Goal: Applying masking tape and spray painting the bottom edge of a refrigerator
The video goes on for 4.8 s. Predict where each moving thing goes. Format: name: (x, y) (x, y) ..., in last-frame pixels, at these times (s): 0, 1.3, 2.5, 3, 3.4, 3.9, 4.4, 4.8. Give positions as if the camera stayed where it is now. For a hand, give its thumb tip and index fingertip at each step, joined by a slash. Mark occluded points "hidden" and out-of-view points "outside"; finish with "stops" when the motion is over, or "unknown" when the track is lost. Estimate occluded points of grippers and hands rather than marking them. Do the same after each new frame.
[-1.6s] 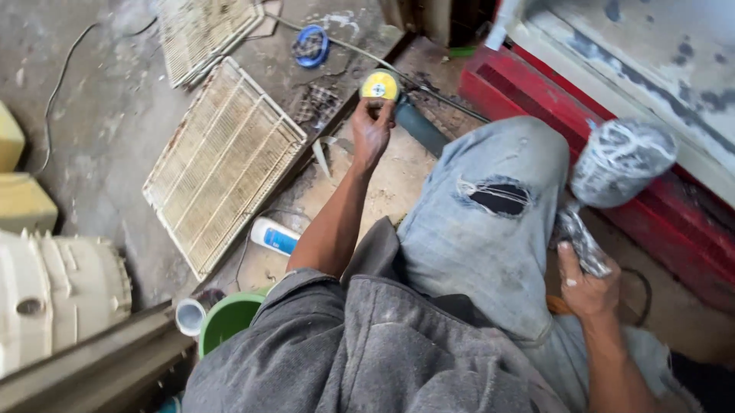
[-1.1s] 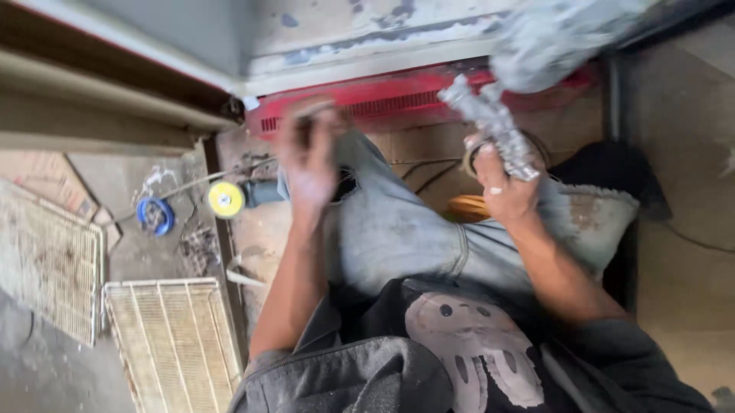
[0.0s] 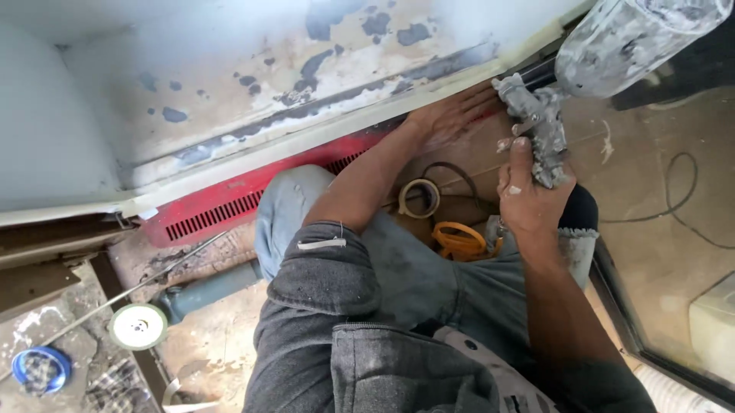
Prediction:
paint-covered spray gun with cup: (551, 109) (542, 72) (523, 78) (525, 77) (528, 78) (529, 85) (507, 81) (505, 81)
orange coiled air hose: (462, 241) (506, 236) (513, 235) (515, 233) (519, 234) (509, 233) (499, 230) (494, 229)
left hand: (474, 143)/(501, 107) (459, 116)/(488, 97) (464, 142)/(498, 102) (465, 129)/(497, 105) (463, 131)/(497, 105) (462, 124)/(492, 102) (469, 114)/(496, 94) (468, 114)/(497, 93)
right hand: (522, 126)/(493, 161) (521, 94)/(539, 76) (507, 103)/(532, 105) (510, 103)/(538, 111) (516, 107)/(539, 113) (510, 116)/(530, 118) (493, 111)/(517, 122) (495, 114)/(508, 130)

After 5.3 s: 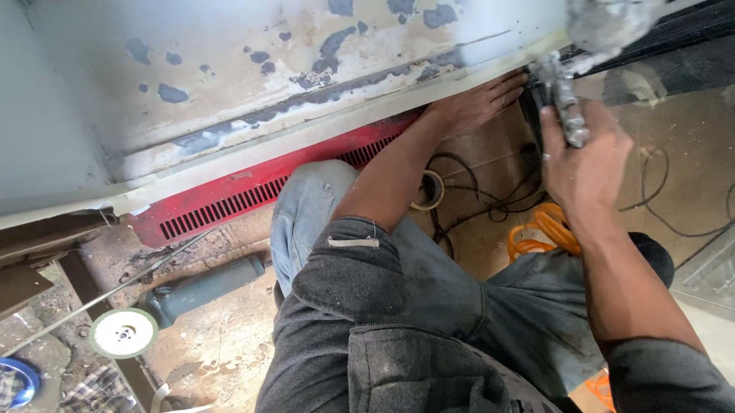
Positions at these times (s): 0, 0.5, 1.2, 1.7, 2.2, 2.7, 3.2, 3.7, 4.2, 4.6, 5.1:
paint-covered spray gun with cup: (567, 76) (564, 70) (646, 103) (607, 84) (582, 67) (588, 62) (585, 62) (564, 75) (609, 88) (530, 93) (554, 87)
orange coiled air hose: (543, 233) (537, 230) (566, 238) (567, 252) (550, 233) (559, 231) (562, 230) (559, 238) (558, 258) (518, 263) (514, 263)
left hand: (494, 105)/(522, 90) (494, 108)/(524, 89) (493, 108)/(523, 93) (427, 158)/(467, 109) (443, 114)/(484, 102) (450, 119)/(485, 100) (446, 119)/(485, 99) (446, 130)/(485, 104) (384, 142)/(426, 122) (379, 141)/(425, 123) (379, 136)/(425, 124)
right hand: (550, 110)/(566, 111) (547, 104)/(566, 107) (617, 142)/(623, 167) (579, 116)/(584, 98) (564, 89)/(581, 94) (571, 82)/(600, 81) (566, 85)/(583, 103) (552, 112)/(551, 142) (585, 113)/(588, 115) (510, 132)/(569, 129) (527, 108)/(527, 119)

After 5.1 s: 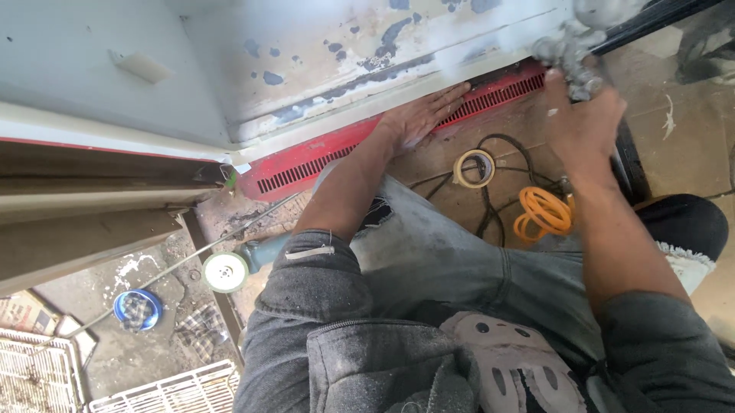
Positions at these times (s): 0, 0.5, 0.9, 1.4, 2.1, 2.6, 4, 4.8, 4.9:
paint-covered spray gun with cup: (577, 52) (581, 59) (583, 71) (540, 81) (517, 83) (490, 92) (629, 122) (584, 76) (570, 78)
orange coiled air hose: (544, 213) (542, 222) (530, 225) (518, 233) (500, 232) (487, 235) (542, 237) (545, 216) (546, 216)
left hand: (426, 115)/(467, 101) (424, 111)/(467, 103) (435, 139)/(467, 100) (404, 150)/(423, 113) (402, 152)/(423, 114) (403, 151)/(423, 113) (410, 140)/(435, 119) (477, 125)/(521, 81) (480, 129)/(514, 84)
right hand: (552, 73)/(554, 83) (556, 80)/(557, 89) (555, 89)/(551, 108) (521, 101)/(542, 119) (460, 111)/(489, 125) (460, 114)/(508, 127) (611, 138)/(622, 156) (567, 93)/(569, 117) (554, 97)/(550, 123)

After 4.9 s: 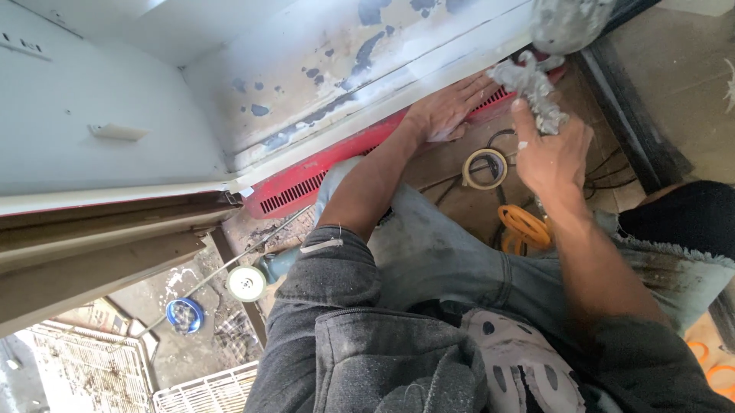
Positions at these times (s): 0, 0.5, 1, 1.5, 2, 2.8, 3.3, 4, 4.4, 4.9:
paint-covered spray gun with cup: (537, 78) (559, 72) (592, 53) (462, 107) (398, 126) (298, 165) (316, 154) (326, 156) (383, 134) (390, 140)
orange coiled air hose: (525, 228) (525, 227) (531, 228) (481, 262) (435, 281) (372, 266) (387, 281) (399, 277) (417, 278) (419, 279)
left hand: (470, 132)/(498, 83) (470, 132)/(502, 78) (439, 144)/(467, 99) (388, 158)/(406, 127) (371, 168)/(390, 137) (312, 193)/(320, 169) (301, 200)/(310, 172) (298, 194)/(310, 169) (296, 199)/(310, 172) (307, 192)/(323, 168)
right hand: (519, 102)/(525, 127) (537, 94)/(542, 107) (563, 79)/(560, 106) (445, 134)/(462, 156) (381, 161)/(406, 167) (281, 196)/(316, 198) (303, 187)/(328, 196) (320, 191)/(344, 193) (361, 163)/(391, 171) (377, 167)/(402, 174)

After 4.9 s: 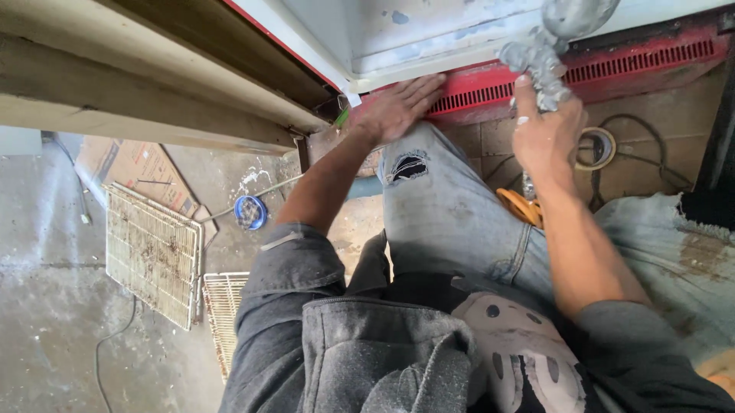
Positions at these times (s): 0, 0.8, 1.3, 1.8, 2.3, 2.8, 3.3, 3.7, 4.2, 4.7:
paint-covered spray gun with cup: (546, 57) (505, 55) (454, 65) (520, 44) (441, 52) (633, 33) (646, 50) (641, 56) (627, 48) (621, 36)
orange coiled air hose: (519, 208) (508, 203) (511, 204) (513, 204) (490, 189) (553, 206) (557, 209) (557, 205) (558, 203) (561, 199)
left hand: (417, 110)/(444, 88) (438, 113)/(460, 87) (407, 122)/(425, 97) (383, 123)/(405, 96) (384, 124)/(407, 94) (467, 125)/(486, 95) (507, 140)/(536, 113) (514, 126)/(546, 98) (509, 95)/(537, 67) (515, 80)/(544, 65)
right hand: (524, 80)/(536, 102) (482, 86)/(488, 105) (442, 92)/(447, 114) (490, 77)/(501, 95) (429, 78)/(440, 96) (599, 63)/(623, 85) (619, 61)/(624, 90) (616, 65)/(627, 91) (599, 70)/(607, 90) (595, 58)/(587, 90)

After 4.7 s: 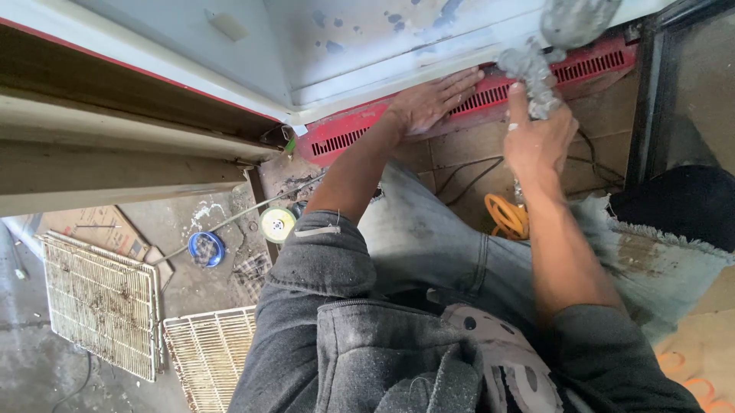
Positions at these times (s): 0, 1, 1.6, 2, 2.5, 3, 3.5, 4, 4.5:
paint-covered spray gun with cup: (540, 63) (506, 76) (536, 71) (520, 72) (486, 76) (432, 86) (375, 95) (378, 94) (642, 49)
orange coiled air hose: (506, 217) (494, 223) (505, 220) (495, 223) (474, 224) (462, 223) (445, 217) (487, 215) (533, 213)
left hand: (454, 100)/(479, 85) (453, 113)/(469, 92) (447, 105)/(475, 87) (443, 118)/(465, 89) (395, 131)/(414, 106) (388, 132)/(406, 108) (357, 147)/(367, 121) (356, 144)/(364, 125) (409, 138)/(421, 110)
right hand: (519, 85)/(517, 112) (483, 102)/(481, 133) (514, 94)/(517, 103) (497, 97)/(494, 134) (466, 101)/(470, 116) (412, 118)/(426, 131) (368, 112)/(376, 131) (369, 121)/(388, 135) (605, 70)/(628, 90)

